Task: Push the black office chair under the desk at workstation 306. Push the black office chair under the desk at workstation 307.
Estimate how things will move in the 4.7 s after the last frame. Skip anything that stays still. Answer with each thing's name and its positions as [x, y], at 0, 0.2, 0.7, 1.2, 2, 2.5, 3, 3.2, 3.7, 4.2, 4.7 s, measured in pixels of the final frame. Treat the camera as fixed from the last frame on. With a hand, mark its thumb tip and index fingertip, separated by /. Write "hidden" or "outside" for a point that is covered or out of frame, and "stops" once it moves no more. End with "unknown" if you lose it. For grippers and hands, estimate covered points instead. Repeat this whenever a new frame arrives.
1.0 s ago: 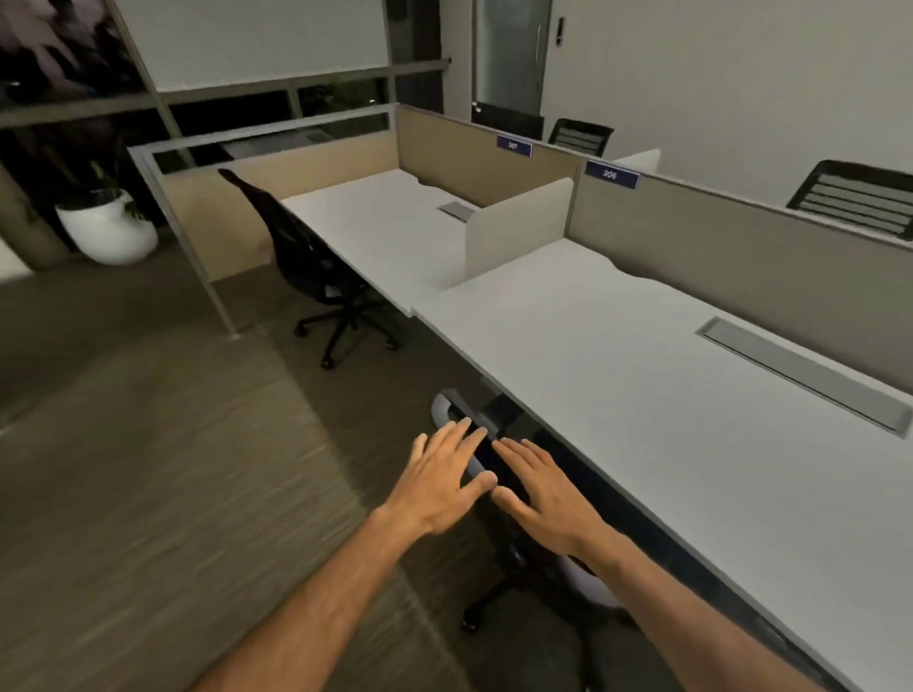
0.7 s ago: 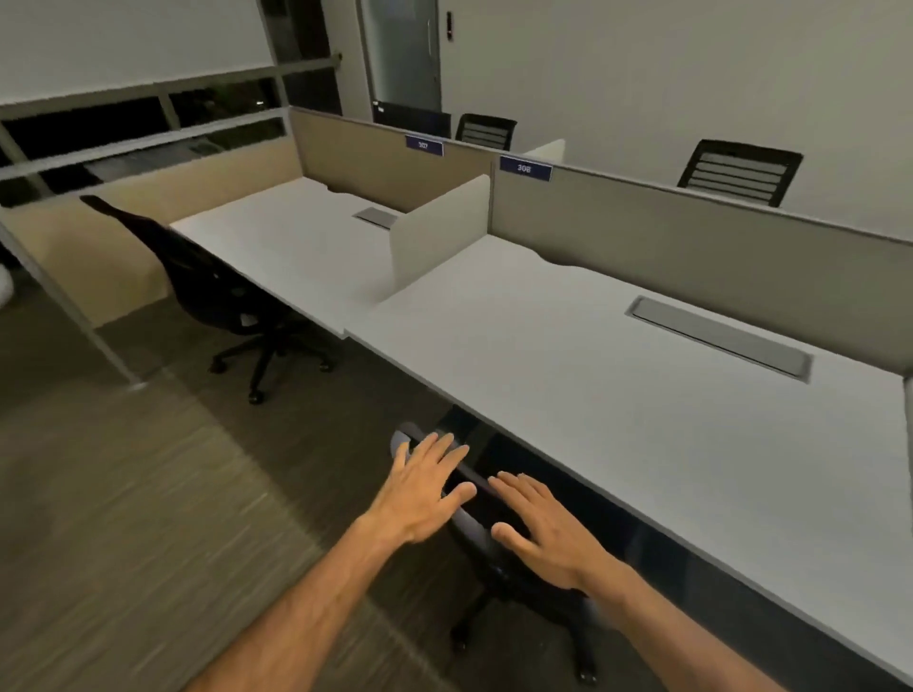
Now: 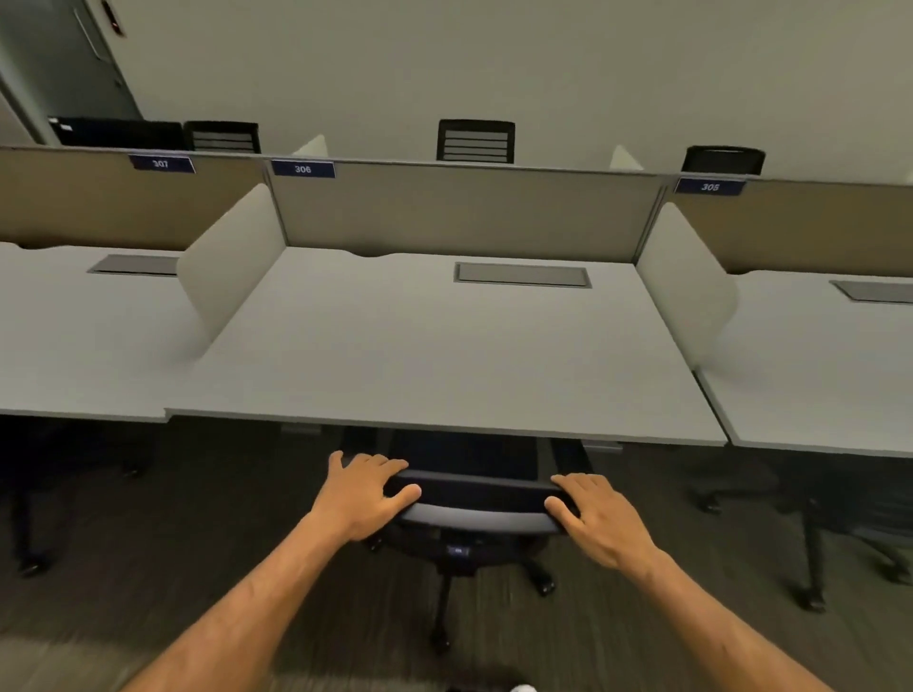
black office chair with grey trim: [464, 517] [459, 515] [450, 508] [440, 489] [430, 453] [428, 449] [440, 468] stops
left hand: [417, 482]/[406, 459] [414, 481]/[402, 460] [403, 465]/[393, 447] [391, 438]/[381, 425] [378, 396]/[372, 390] [367, 391]/[358, 376] [138, 463]/[115, 444] outside outside outside outside
right hand: [550, 497]/[555, 477] [542, 492]/[551, 477] [526, 485]/[538, 470] [507, 451]/[519, 439] [490, 401]/[502, 400] [470, 392]/[481, 389] [223, 400]/[226, 387] [70, 440]/[76, 418] outside outside outside

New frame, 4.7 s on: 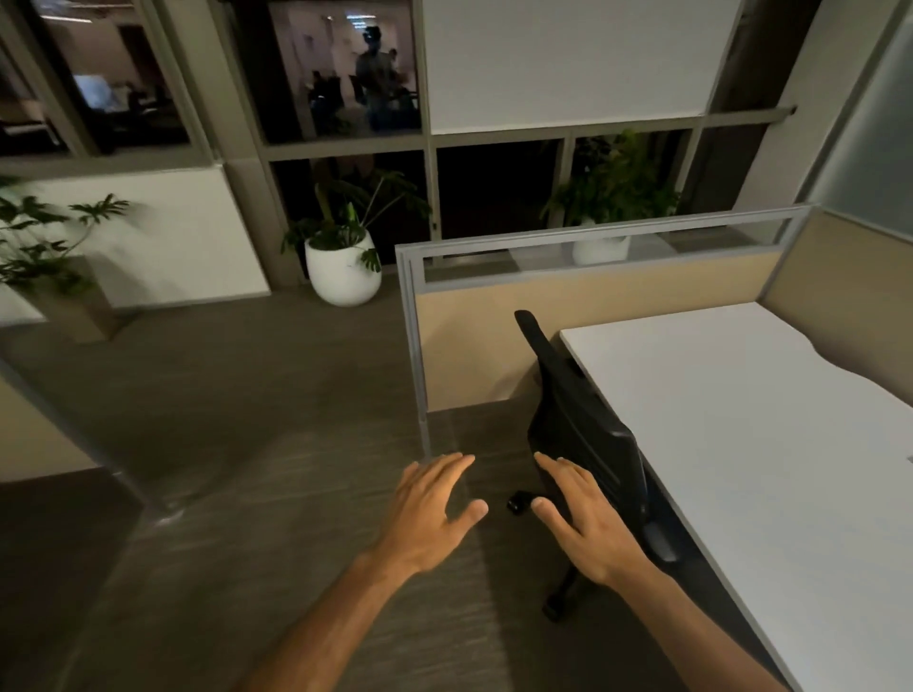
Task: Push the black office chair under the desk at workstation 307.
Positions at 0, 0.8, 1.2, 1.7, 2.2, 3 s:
black mesh office chair: [588, 442] [588, 442] [588, 442] [578, 460] [576, 486] [604, 514]
left hand: [485, 502]/[472, 456] [532, 333]/[536, 315] [550, 338]/[564, 330] [533, 330]/[547, 332] [521, 343]/[538, 356] [560, 358]/[574, 368]
right hand: [540, 501]/[538, 457] [568, 342]/[579, 333] [582, 357]/[603, 355] [576, 381]/[591, 396] [564, 408]/[569, 432] [609, 441]/[620, 467]

